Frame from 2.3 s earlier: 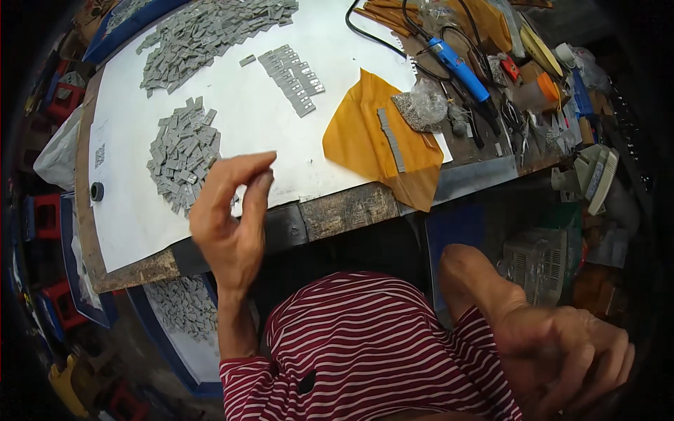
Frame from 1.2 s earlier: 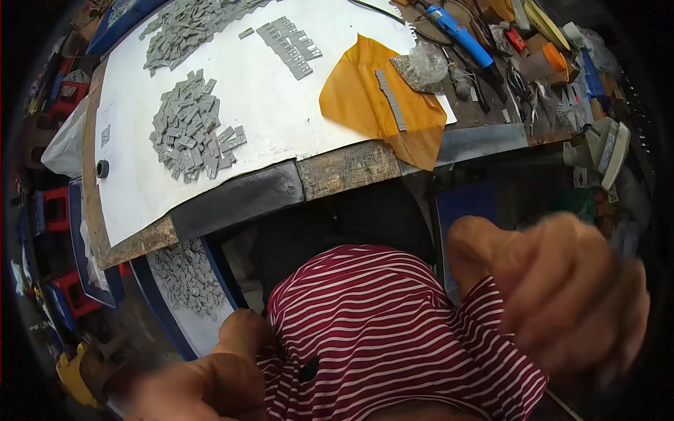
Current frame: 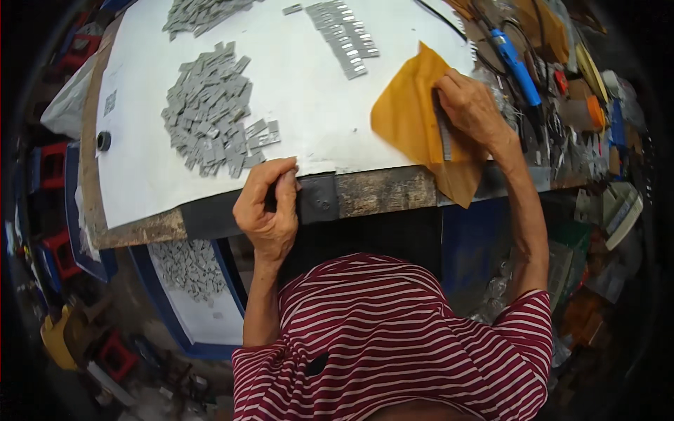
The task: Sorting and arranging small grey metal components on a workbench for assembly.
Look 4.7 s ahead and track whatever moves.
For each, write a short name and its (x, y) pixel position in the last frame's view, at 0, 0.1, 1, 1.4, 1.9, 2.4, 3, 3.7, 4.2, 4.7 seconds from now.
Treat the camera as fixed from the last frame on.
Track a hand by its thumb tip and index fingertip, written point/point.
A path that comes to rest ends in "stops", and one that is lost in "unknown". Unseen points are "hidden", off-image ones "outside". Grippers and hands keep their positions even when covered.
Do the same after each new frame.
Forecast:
small grey rectangular plate: (274, 131) (274, 131) (275, 127) (275, 126) (310, 150) (335, 148) (342, 154) (348, 157) (350, 135) (320, 59)
tiny metal clip: hidden hidden hidden (371, 165) (366, 154) (350, 143) (349, 153) (351, 156) (358, 135) (325, 58)
left hand: (287, 173)/(291, 163) (288, 173)/(290, 163) (283, 130)/(276, 115) (275, 133)/(271, 124) (304, 140)/(300, 132) (320, 143)/(327, 135) (335, 154)/(338, 140) (342, 156)/(346, 147) (345, 145)/(340, 128) (317, 65)/(309, 60)
right hand: (445, 89)/(445, 87) (447, 90)/(448, 91) (431, 128)/(432, 127) (383, 161)/(375, 162) (379, 146)/(371, 150) (360, 146)/(356, 142) (356, 153)/(355, 147) (359, 157)/(355, 151) (375, 125)/(359, 124) (382, 156)/(366, 148)

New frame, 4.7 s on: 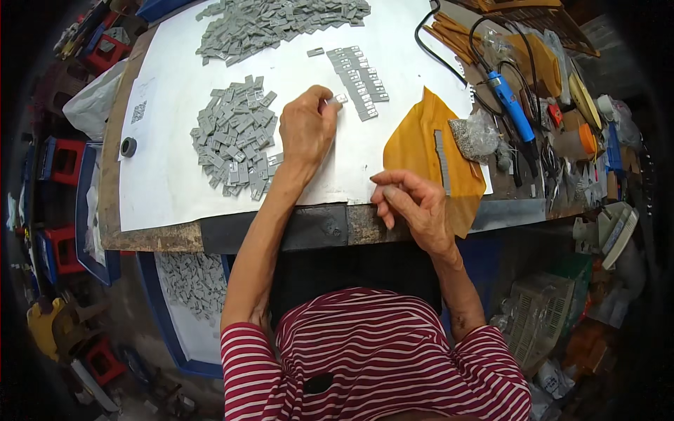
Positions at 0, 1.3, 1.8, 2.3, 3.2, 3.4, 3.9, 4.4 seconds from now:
small grey rectangular plate: (338, 100) (318, 64) (320, 57) stops
small grey rectangular plate: (275, 159) hidden hidden hidden hidden hidden (359, 180) (363, 182)
tiny metal clip: (342, 99) (321, 63) hidden hidden hidden hidden hidden hidden
left hand: (336, 105)/(328, 100) (315, 68)/(311, 64) (317, 58)/(313, 56) (288, 121)/(291, 115) (275, 157)/(272, 155) (277, 157)/(275, 153) (355, 182)/(355, 176) (359, 184)/(361, 176)
right hand: (389, 189)/(375, 181) (397, 228)/(386, 216) (393, 231)/(384, 221) (402, 223)/(393, 214) (466, 169)/(460, 160) (460, 153)/(455, 147) (444, 131)/(442, 125) (446, 131)/(447, 131)

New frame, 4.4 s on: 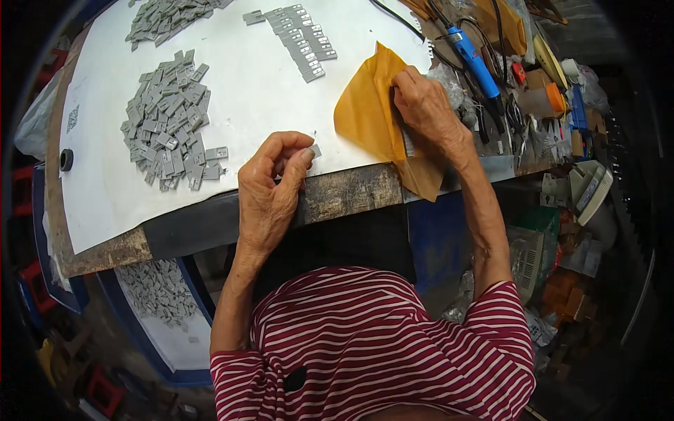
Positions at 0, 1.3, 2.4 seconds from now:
left hand: (309, 154)/(310, 145) (310, 141)/(317, 136) (304, 134)/(308, 140)
right hand: (404, 88)/(405, 88) (335, 141)/(329, 136) (333, 147)/(328, 141)

